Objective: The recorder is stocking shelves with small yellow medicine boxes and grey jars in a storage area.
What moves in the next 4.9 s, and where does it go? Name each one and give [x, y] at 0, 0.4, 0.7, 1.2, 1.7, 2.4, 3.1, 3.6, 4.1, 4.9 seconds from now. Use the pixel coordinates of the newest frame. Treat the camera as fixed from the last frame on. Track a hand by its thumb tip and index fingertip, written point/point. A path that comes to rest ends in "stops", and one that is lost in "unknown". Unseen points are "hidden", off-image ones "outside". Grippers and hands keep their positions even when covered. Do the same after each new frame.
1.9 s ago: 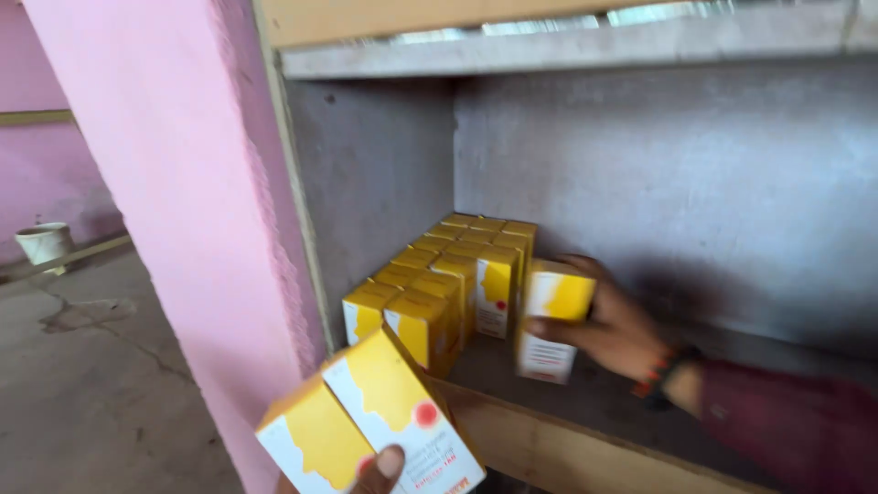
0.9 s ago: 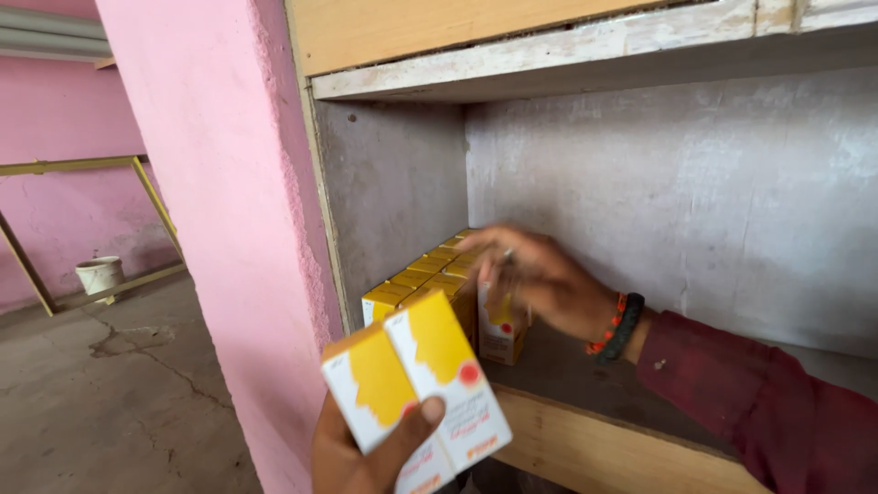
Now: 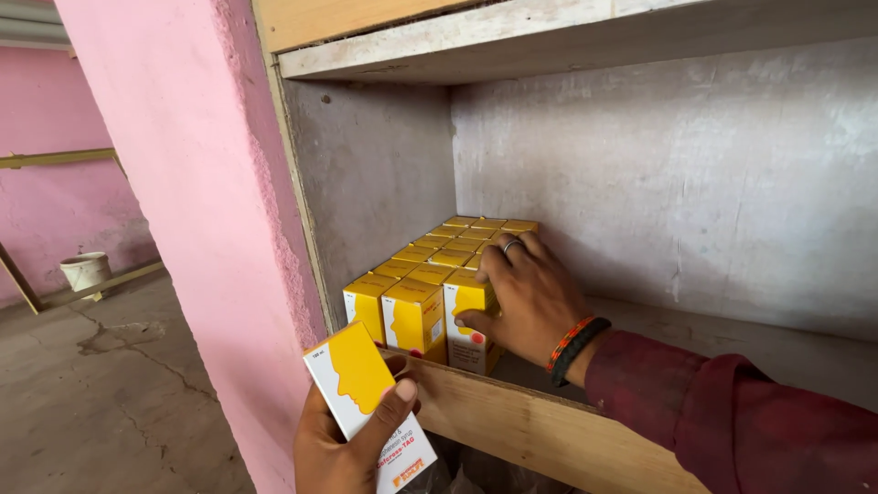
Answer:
yellow and white medicine box: [471, 320] [489, 323] [489, 323] hidden hidden hidden hidden hidden hidden hidden
yellow and white medicine box: [370, 408] [382, 379] [439, 321] [445, 316] [442, 336] stops
left hand: [404, 384]/[377, 355] [390, 329]/[389, 322] [401, 274]/[419, 273] [412, 327]/[393, 310] [439, 313]/[389, 274] [371, 456]/[366, 353] unknown
right hand: [462, 322]/[486, 271] [455, 283]/[446, 231] [450, 284]/[430, 237] [431, 328]/[466, 273] [444, 286]/[471, 280] [443, 260]/[475, 261] unknown

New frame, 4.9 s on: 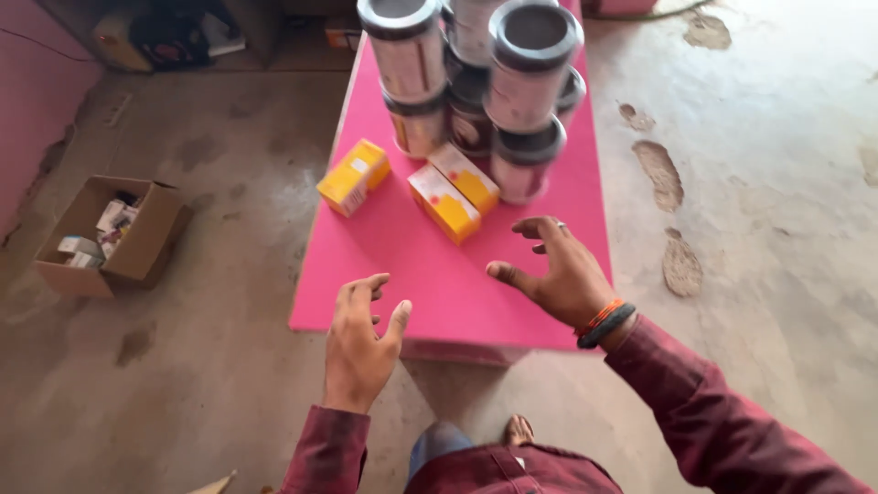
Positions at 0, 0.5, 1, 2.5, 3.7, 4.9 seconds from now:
yellow and white medicine box: [354, 177] [354, 177] [396, 218] outside hidden hidden
yellow and white medicine box: [444, 203] [444, 203] [441, 236] outside hidden hidden
yellow and white medicine box: [465, 177] [465, 177] [470, 218] outside hidden hidden
left hand: [407, 303]/[385, 275] [391, 195]/[338, 151] [402, 246]/[377, 221] outside unknown
right hand: [493, 272]/[521, 226] [422, 213]/[458, 152] [429, 244]/[469, 181] outside unknown

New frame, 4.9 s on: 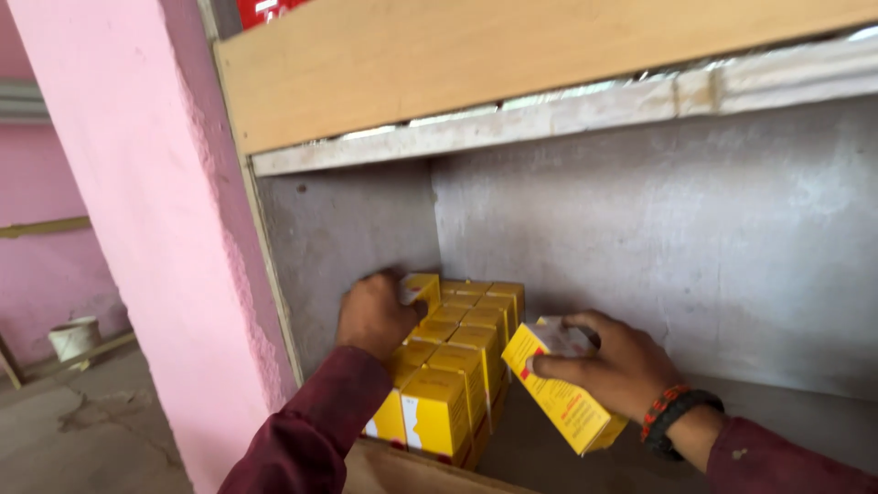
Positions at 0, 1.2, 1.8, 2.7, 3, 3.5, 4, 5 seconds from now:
yellow and white medicine box: [417, 295] [407, 311] [450, 300] [427, 294] stops
yellow and white medicine box: [556, 391] [499, 331] [477, 322] [457, 303] [464, 299] stops
yellow and white medicine box: [587, 360] [584, 369] [595, 380] [574, 374] [583, 367] [546, 308] [379, 335] [359, 344]
left hand: [425, 307]/[404, 287] [508, 294]/[501, 296] [437, 302]/[448, 285] [434, 321]/[446, 280] [454, 314]/[448, 262] [556, 376]/[529, 282] [395, 352]/[333, 364] [375, 428]/[360, 436]
right hand: [531, 365]/[562, 325] [574, 325]/[567, 337] [573, 342]/[581, 341] [551, 343]/[560, 339] [567, 334]/[574, 336] [602, 278]/[567, 285] [616, 267]/[579, 307] [573, 428]/[587, 464]

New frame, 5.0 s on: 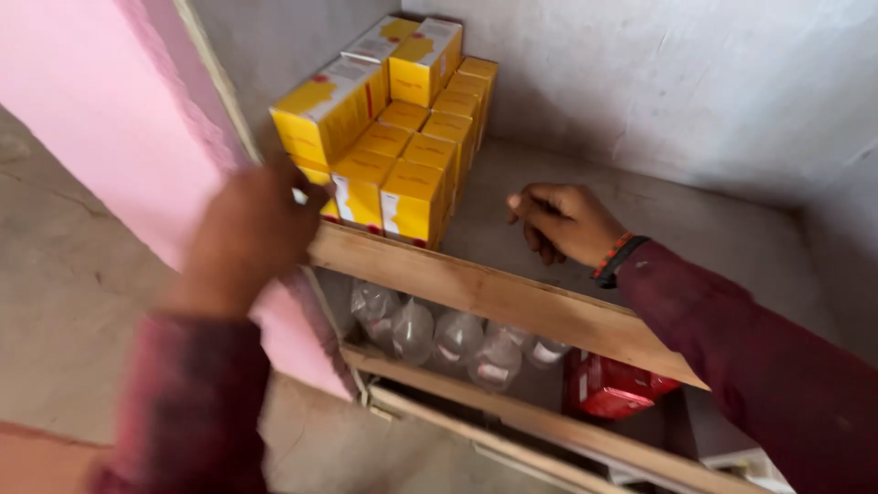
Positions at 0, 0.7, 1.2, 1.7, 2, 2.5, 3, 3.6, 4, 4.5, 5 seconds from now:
left hand: [328, 198]/[311, 204] outside unknown
right hand: [515, 202]/[518, 228] [671, 393]/[643, 331] unknown

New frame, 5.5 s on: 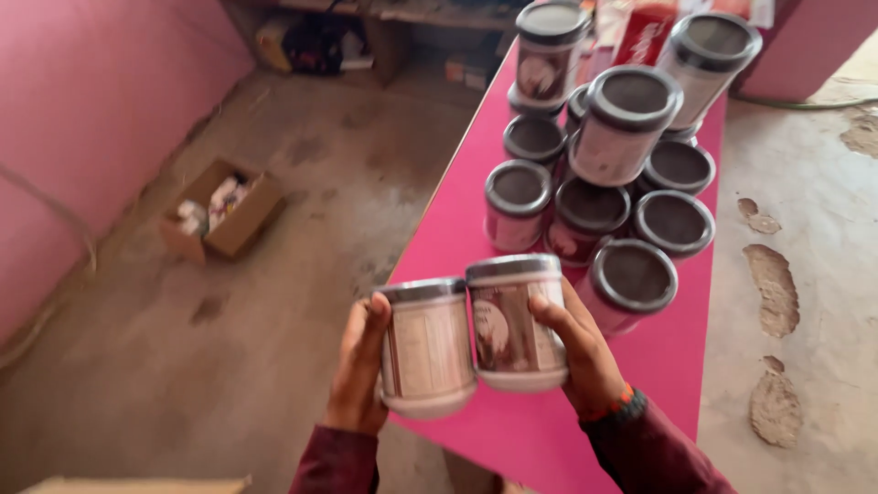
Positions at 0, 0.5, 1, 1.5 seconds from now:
grey-lidded jar: [425, 347] [257, 478] outside hidden
grey-lidded jar: [519, 322] [329, 435] outside outside
left hand: [372, 301]/[402, 306] outside/[186, 491] outside unknown
right hand: [538, 300]/[517, 273] [305, 444]/[298, 393] outside unknown

